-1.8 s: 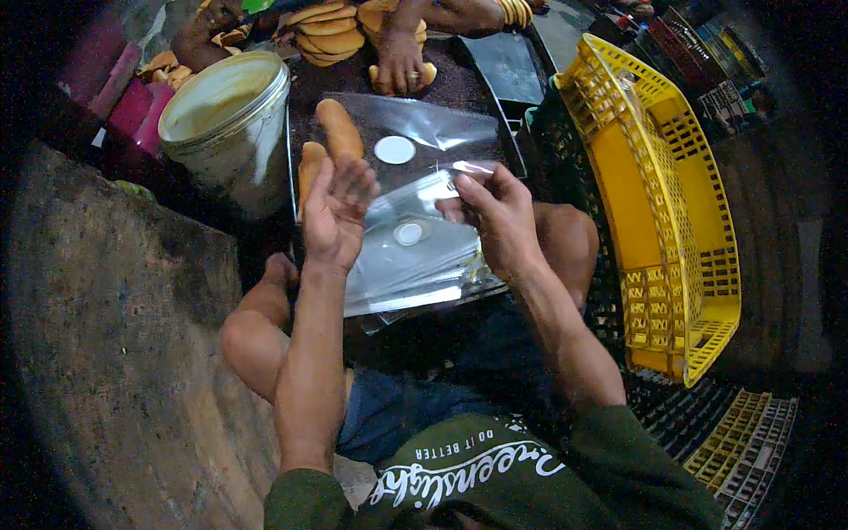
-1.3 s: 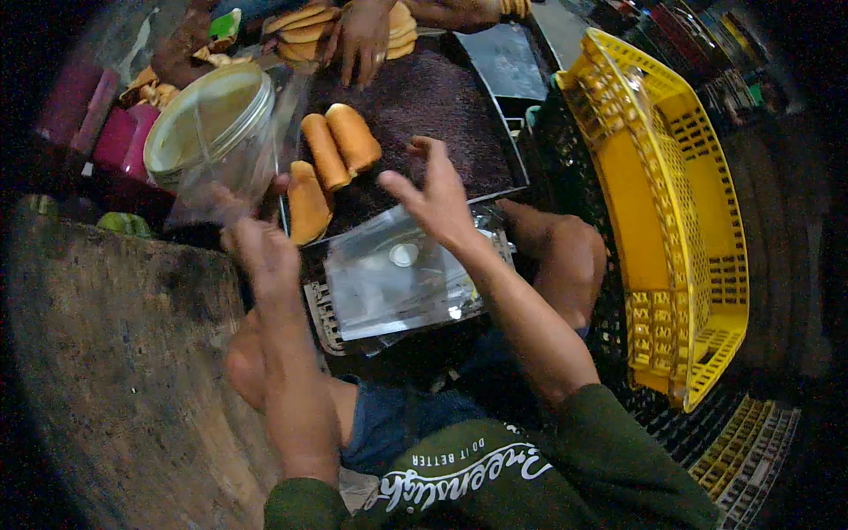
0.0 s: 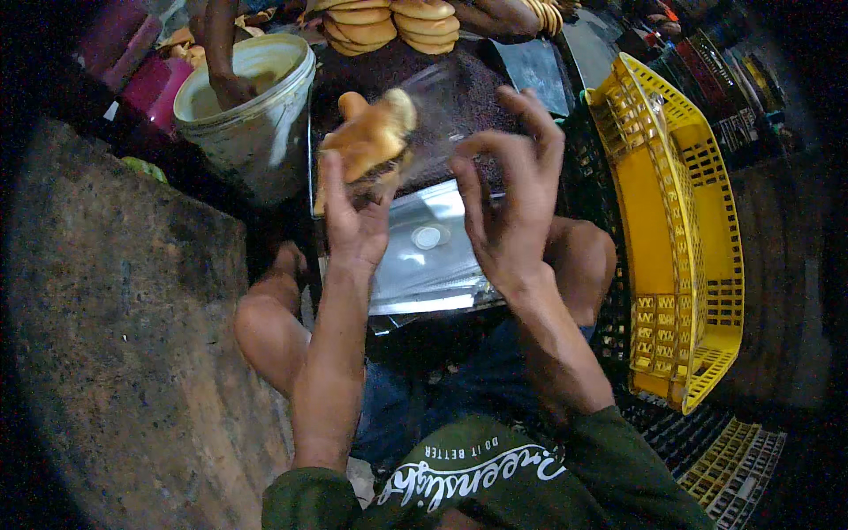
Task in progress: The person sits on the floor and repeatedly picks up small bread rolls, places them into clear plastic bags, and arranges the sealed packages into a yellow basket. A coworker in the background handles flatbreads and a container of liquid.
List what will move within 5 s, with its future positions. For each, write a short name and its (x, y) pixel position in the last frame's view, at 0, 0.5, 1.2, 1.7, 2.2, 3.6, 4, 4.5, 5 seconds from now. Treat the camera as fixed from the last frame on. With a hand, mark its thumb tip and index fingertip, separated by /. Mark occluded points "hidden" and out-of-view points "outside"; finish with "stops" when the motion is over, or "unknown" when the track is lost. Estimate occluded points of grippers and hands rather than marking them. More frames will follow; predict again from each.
filled bread roll: hidden hidden hidden (424, 69) (387, 119) (500, 55) (665, 136) hidden hidden
clear plastic bag with round label: hidden (422, 227) (386, 154) (373, 163) (343, 139) (517, 54) (667, 133) hidden hidden
clear plastic bag with round label: hidden hidden hidden hidden hidden hidden (418, 238) (405, 172) (370, 154)
left hand: (337, 148)/(359, 136) (434, 235)/(408, 246) (416, 184)/(422, 208) (273, 138)/(283, 141) (260, 164)/(258, 158) (376, 156)/(381, 175) (440, 262)/(408, 267) (436, 196)/(430, 224) (280, 139)/(284, 153)
right hand: (443, 165)/(466, 132) (659, 55)/(673, 49) (444, 154)/(448, 142) (496, 170)/(492, 166) (396, 157)/(401, 117) (540, 72)/(560, 45) (681, 125)/(700, 121) (459, 163)/(454, 144) (442, 148)/(447, 155)

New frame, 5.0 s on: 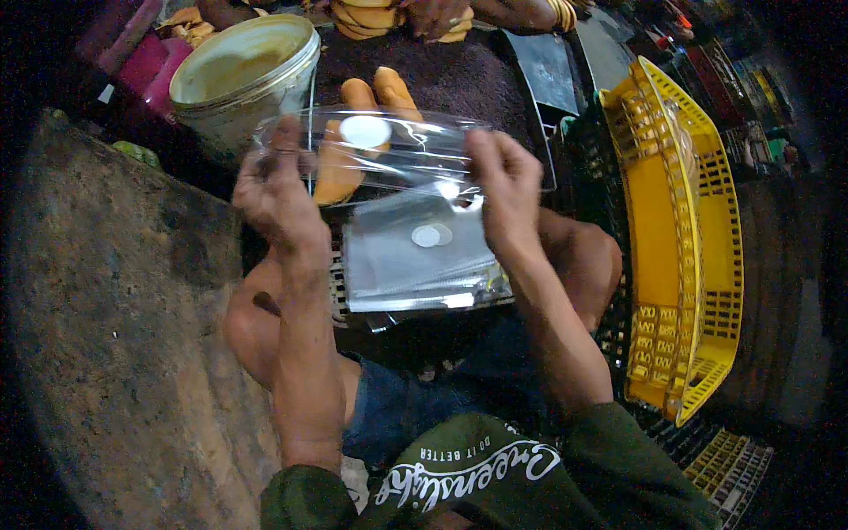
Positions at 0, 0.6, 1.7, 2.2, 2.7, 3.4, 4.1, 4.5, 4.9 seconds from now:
filled bread roll: (398, 98) (581, 169) hidden hidden hidden hidden hidden hidden hidden
filled bread roll: hidden hidden hidden hidden hidden (429, 103) (395, 121) (431, 107) (708, 163)
clear plastic bag with round label: hidden hidden (442, 231) (431, 232) (413, 117) (307, 116) (377, 134) (440, 111) (710, 164)
left hand: (282, 128)/(285, 143) (247, 134)/(270, 114) (438, 199)/(418, 214) (453, 258)/(427, 269) (332, 136)/(390, 153) (223, 147)/(252, 156) (338, 140)/(349, 130) (352, 135)/(362, 129) (440, 259)/(405, 257)
right hand: (454, 146)/(458, 154) (628, 157)/(588, 118) (712, 92)/(727, 85) (722, 112)/(722, 110) (487, 130)/(477, 121) (439, 129)/(448, 114) (461, 158)/(474, 117) (475, 114)/(480, 60) (707, 154)/(721, 154)

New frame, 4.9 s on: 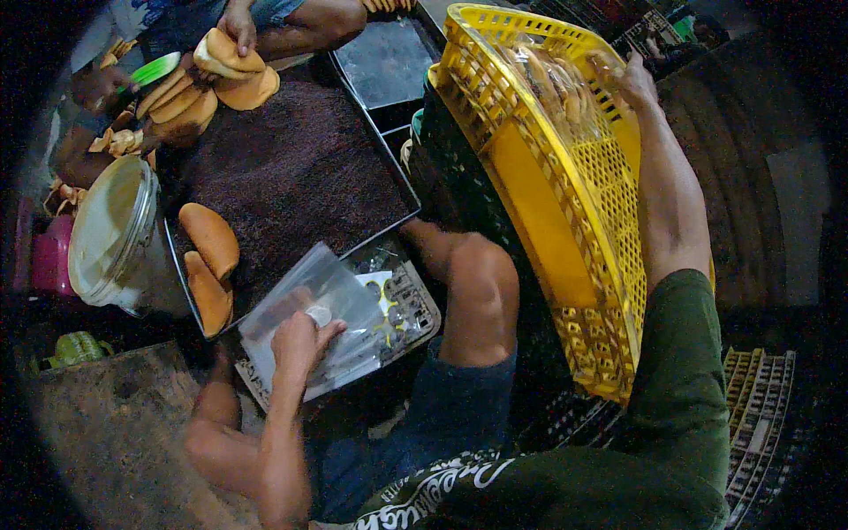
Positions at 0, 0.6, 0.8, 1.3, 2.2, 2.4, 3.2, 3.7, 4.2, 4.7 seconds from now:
filled bread roll: hidden (206, 185) (206, 185) (243, 198) (213, 242) (239, 255) (549, 84) hidden hidden hidden
clear plastic bag with round label: (311, 311) (205, 294) (186, 271) (165, 286) (223, 241) (257, 256) (547, 82) hidden hidden hidden
clear plastic bag with round label: hidden hidden hidden hidden hidden hidden (312, 300) (265, 236) (182, 278) (224, 228)
left hand: (341, 324)/(311, 334) (215, 290)/(268, 297) (153, 307)/(185, 285) (103, 341)/(125, 327) (175, 297)/(182, 260) (208, 285)/(207, 263) (337, 314)/(315, 326) (233, 283)/(288, 280) (145, 313)/(153, 311) (195, 282)/(207, 266)
right hand: (600, 67)/(617, 59) (202, 301)/(204, 273) (239, 279)/(244, 269) (262, 228)/(261, 193) (256, 297)/(255, 255) (241, 319)/(228, 273) (540, 104)/(536, 78) (305, 255)/(307, 250) (217, 204)/(228, 178) (310, 196)/(313, 194)

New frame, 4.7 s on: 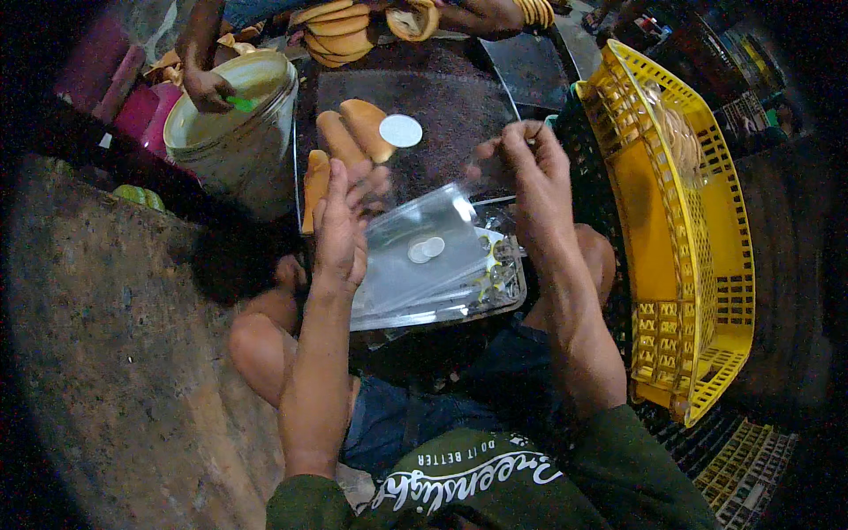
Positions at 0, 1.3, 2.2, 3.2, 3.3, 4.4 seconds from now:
filled bread roll: (367, 129) (425, 159) (645, 199) (326, 185) (328, 179) hidden
clear plastic bag with round label: (404, 130) (403, 147) (665, 197) (342, 192) (349, 187) hidden
clear plastic bag with round label: hidden hidden (432, 246) (448, 268) (448, 268) (356, 185)
left hand: (345, 166)/(354, 161) (302, 166)/(335, 136) (464, 237)/(440, 250) (285, 169)/(340, 137) (289, 166)/(342, 138) (300, 170)/(330, 178)
right hand: (502, 134)/(498, 136) (483, 167)/(470, 123) (703, 195)/(717, 164) (449, 193)/(464, 169) (432, 198)/(454, 163) (402, 214)/(391, 182)

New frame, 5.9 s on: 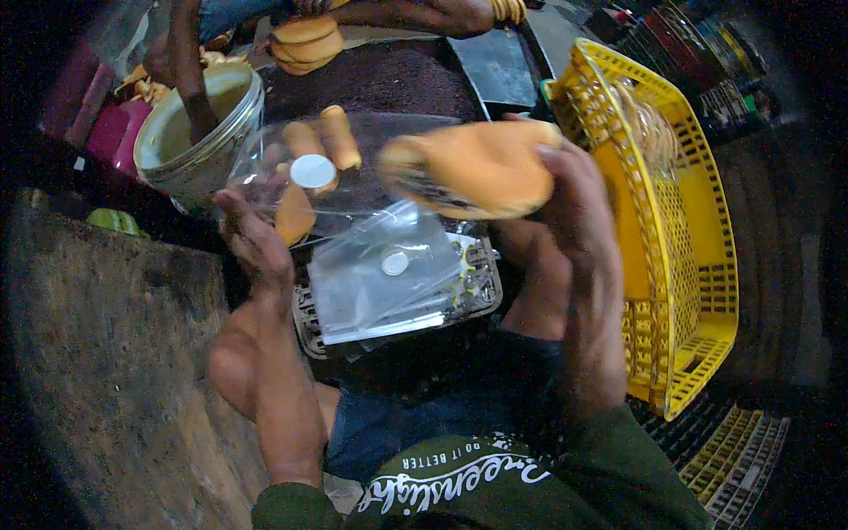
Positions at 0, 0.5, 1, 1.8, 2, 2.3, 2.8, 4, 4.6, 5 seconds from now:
filled bread roll: (470, 170) (321, 186) (662, 94) hidden hidden hidden hidden hidden hidden hidden
clear plastic bag with round label: (331, 170) (339, 186) (673, 89) hidden hidden hidden hidden hidden hidden hidden
filled bread roll: hidden hidden hidden (373, 129) (373, 129) (373, 129) (373, 129) (368, 114) (385, 171) (298, 201)
clear plastic bag with round label: hidden hidden (385, 254) (371, 240) (412, 227) (388, 210) (424, 202) (229, 205) (368, 168) (299, 204)
left hand: (221, 190)/(254, 180) (290, 197)/(292, 178) (393, 246)/(361, 239) (306, 185)/(353, 213) (351, 207)/(406, 232) (367, 230)/(397, 242) (357, 195)/(377, 194) (180, 222)/(211, 203) (239, 198)/(273, 164) (236, 215)/(270, 197)
right hand: (533, 147)/(509, 127) (345, 212)/(337, 155) (652, 107)/(674, 86) (362, 202)/(369, 173) (348, 295)/(362, 228) (437, 225)/(430, 200) (462, 252)/(457, 248) (383, 143)/(407, 127) (460, 151)/(459, 130) (314, 228)/(314, 165)

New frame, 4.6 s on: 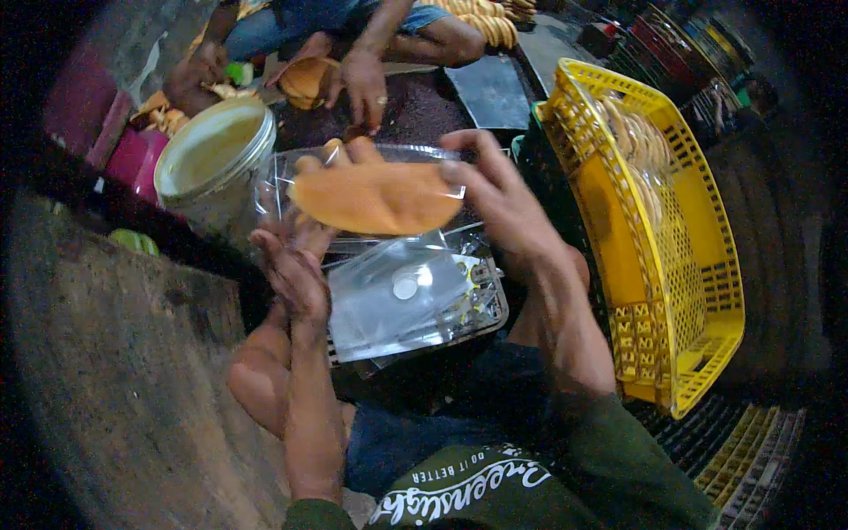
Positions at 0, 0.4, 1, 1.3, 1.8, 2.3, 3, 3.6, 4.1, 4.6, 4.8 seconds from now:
filled bread roll: (378, 197) (304, 229) (676, 180) (671, 201) hidden hidden hidden hidden hidden hidden hidden
clear plastic bag with round label: (364, 196) (305, 233) (677, 183) (673, 208) hidden hidden hidden hidden hidden hidden hidden
clear plastic bag with round label: hidden hidden (399, 280) (400, 283) (369, 248) (398, 281) (444, 267) (404, 228) (259, 209) (288, 205) (260, 191)
left hand: (251, 227)/(280, 197) (247, 245)/(278, 228) (408, 292)/(376, 292) (401, 298)/(374, 307) (290, 217)/(331, 221) (404, 253)/(405, 282) (411, 249)/(435, 297) (341, 214)/(350, 215) (209, 219)/(241, 206) (227, 224)/(260, 215) (215, 232)/(252, 206)
right hand: (445, 174)/(444, 155) (319, 251)/(316, 195) (664, 162)/(677, 153) (621, 114)/(622, 93) (396, 283)/(396, 234) (436, 274)/(445, 254) (480, 244)/(474, 242) (463, 232)/(459, 233) (394, 172)/(414, 143) (389, 168)/(412, 137) (408, 154)/(416, 139)

